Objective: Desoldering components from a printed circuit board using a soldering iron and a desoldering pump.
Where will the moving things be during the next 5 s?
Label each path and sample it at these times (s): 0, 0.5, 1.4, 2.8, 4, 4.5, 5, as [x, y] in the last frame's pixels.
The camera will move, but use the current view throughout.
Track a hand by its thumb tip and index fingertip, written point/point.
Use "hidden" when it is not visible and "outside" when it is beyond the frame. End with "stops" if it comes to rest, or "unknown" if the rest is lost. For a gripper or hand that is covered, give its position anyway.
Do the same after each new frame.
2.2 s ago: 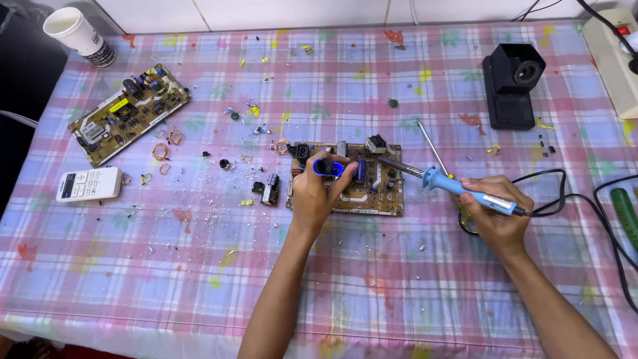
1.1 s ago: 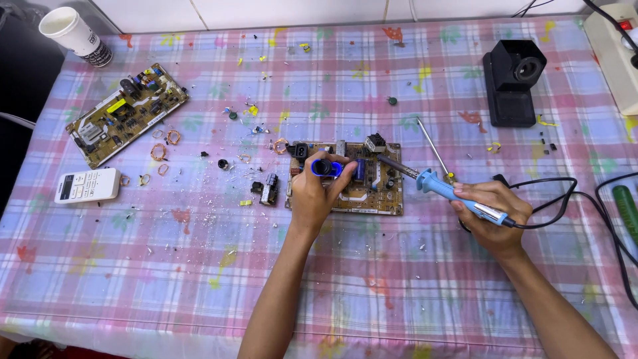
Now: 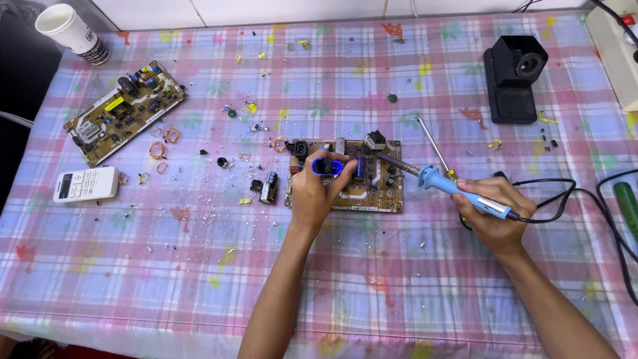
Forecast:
blue soldering iron: [447, 185] [448, 183] [449, 182] [448, 183] [443, 189] [439, 189] [434, 193]
right hand: [456, 194]/[463, 184] [458, 188]/[466, 180] [458, 188]/[467, 179] [457, 188]/[466, 183] [450, 198]/[457, 190] [447, 204]/[452, 194] [445, 212]/[447, 202]

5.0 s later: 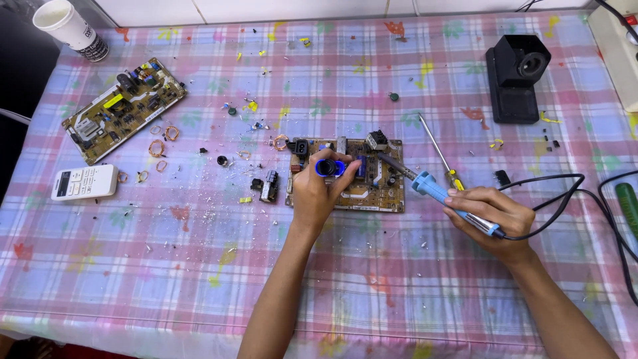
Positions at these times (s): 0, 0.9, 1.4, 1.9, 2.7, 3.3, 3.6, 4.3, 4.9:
blue soldering iron: [437, 192] [435, 191] [437, 190] [437, 190] [461, 193] [598, 113] [570, 96] [539, 108] [538, 108]
right hand: [447, 212]/[449, 202] [445, 210]/[449, 199] [447, 206]/[452, 196] [448, 204]/[451, 196] [473, 204]/[482, 196] [615, 116]/[621, 111] [578, 95]/[586, 92] [526, 131]/[568, 124] [444, 198]/[452, 166]

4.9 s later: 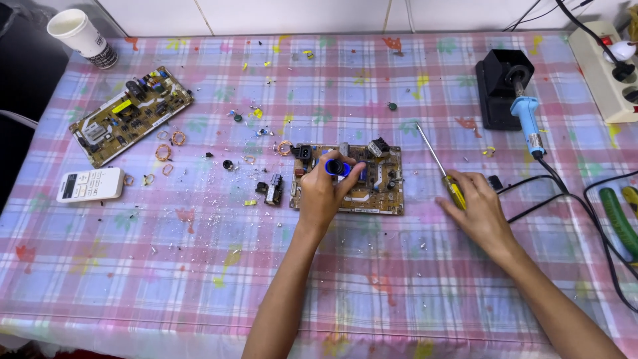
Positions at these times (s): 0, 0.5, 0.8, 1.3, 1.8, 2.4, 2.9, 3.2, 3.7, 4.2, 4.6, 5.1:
blue desoldering pump: [338, 169] [338, 170] [350, 172] [348, 173] [349, 172] [347, 172] [347, 173] [345, 174] [342, 179] stops
yellow-handled screwdriver: [445, 175] [427, 187] [425, 175] [422, 176] [419, 178] [418, 181] [419, 181] [417, 182] [405, 170] [390, 166] [400, 170] [420, 203]
brown circuit board with black socket: [348, 179] [346, 181] [345, 176] [345, 174] [345, 173] [345, 173] [345, 172] [345, 172] [346, 170] [340, 171] [340, 173] [350, 203]
left hand: [361, 167]/[343, 160] [362, 169]/[342, 158] [369, 169]/[349, 159] [366, 167]/[353, 160] [366, 166]/[353, 160] [365, 166]/[351, 159] [365, 167]/[351, 160] [364, 168]/[349, 161] [351, 165]/[346, 164] [351, 165]/[343, 162] [354, 165]/[346, 159] [360, 175]/[363, 178]
right hand: [441, 202]/[448, 172] [447, 201]/[432, 183] [445, 184]/[431, 171] [432, 187]/[425, 176] [429, 192]/[421, 178] [425, 187]/[419, 178] [424, 186]/[417, 179] [424, 185]/[416, 178] [413, 174]/[404, 172] [396, 171]/[391, 176] [407, 182]/[401, 171] [433, 221]/[424, 208]

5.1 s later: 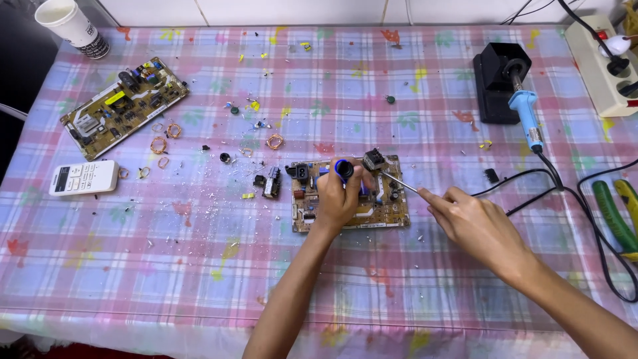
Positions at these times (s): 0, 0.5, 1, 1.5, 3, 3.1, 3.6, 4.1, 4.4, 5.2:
blue desoldering pump: [344, 171] [327, 189] [346, 184] [338, 181] [335, 180] [335, 181] [330, 177] [326, 175] stops
yellow-handled screwdriver: [421, 193] [422, 194] [431, 196] [430, 197] [405, 194] [394, 192] [406, 190] [411, 189] [407, 199] [402, 194]
left hand: [360, 166]/[363, 169] [344, 186]/[348, 192] [361, 181]/[365, 192] [354, 177]/[361, 191] [346, 169]/[359, 189] [345, 169]/[357, 187] [339, 164]/[349, 178] [331, 162]/[343, 178] stops
right hand: [433, 212]/[423, 199] [435, 213]/[421, 189] [438, 205]/[429, 191] [444, 208]/[433, 194] [420, 213]/[409, 203] [411, 212]/[398, 202] [422, 205]/[414, 197] [424, 206]/[412, 197] [420, 217]/[409, 207] [416, 215]/[404, 203]

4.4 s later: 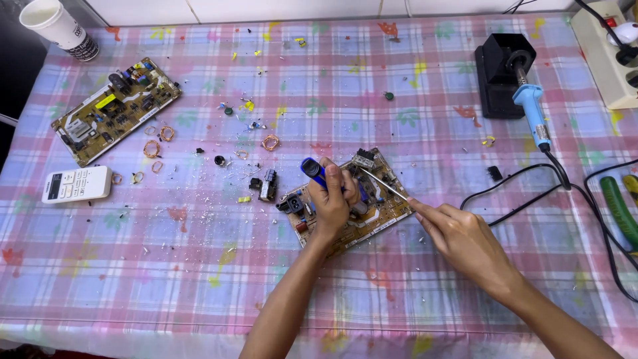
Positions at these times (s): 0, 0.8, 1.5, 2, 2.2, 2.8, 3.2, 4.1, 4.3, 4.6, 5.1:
yellow-handled screwdriver: [408, 200] [402, 196] [415, 188] [413, 188] [412, 188] [393, 166] [382, 154] [415, 193] [410, 191] [398, 181] [401, 186]
left hand: [328, 166]/[341, 182] [326, 167]/[340, 183] [331, 165]/[345, 189] [333, 165]/[346, 194] [335, 166]/[346, 190] [331, 165]/[345, 186] [326, 165]/[343, 186] [338, 167]/[348, 193] [334, 165]/[348, 192] [334, 165]/[350, 188] [322, 163]/[339, 185]
right hand: [421, 220]/[409, 209] [417, 217]/[404, 204] [428, 203]/[416, 187] [426, 198]/[414, 186] [425, 197]/[414, 186] [385, 167]/[390, 179] [385, 145]/[388, 152] [429, 213]/[417, 190] [423, 206]/[412, 200] [407, 191]/[404, 202] [370, 150]/[379, 161]

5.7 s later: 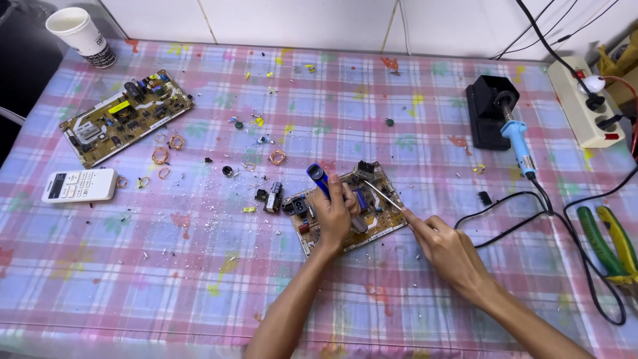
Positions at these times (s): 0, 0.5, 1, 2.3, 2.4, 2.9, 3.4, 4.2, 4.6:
yellow-handled screwdriver: [403, 210] [399, 216] [399, 220] [408, 206] [405, 202] [402, 198] [402, 199] [406, 203] [400, 198]
right hand: [417, 231]/[405, 217] [408, 233]/[398, 223] [410, 245]/[401, 219] [419, 219]/[408, 211] [418, 213]/[406, 209] [413, 205]/[404, 205] [413, 210]/[403, 207] [417, 213]/[406, 209] [412, 211]/[402, 211]

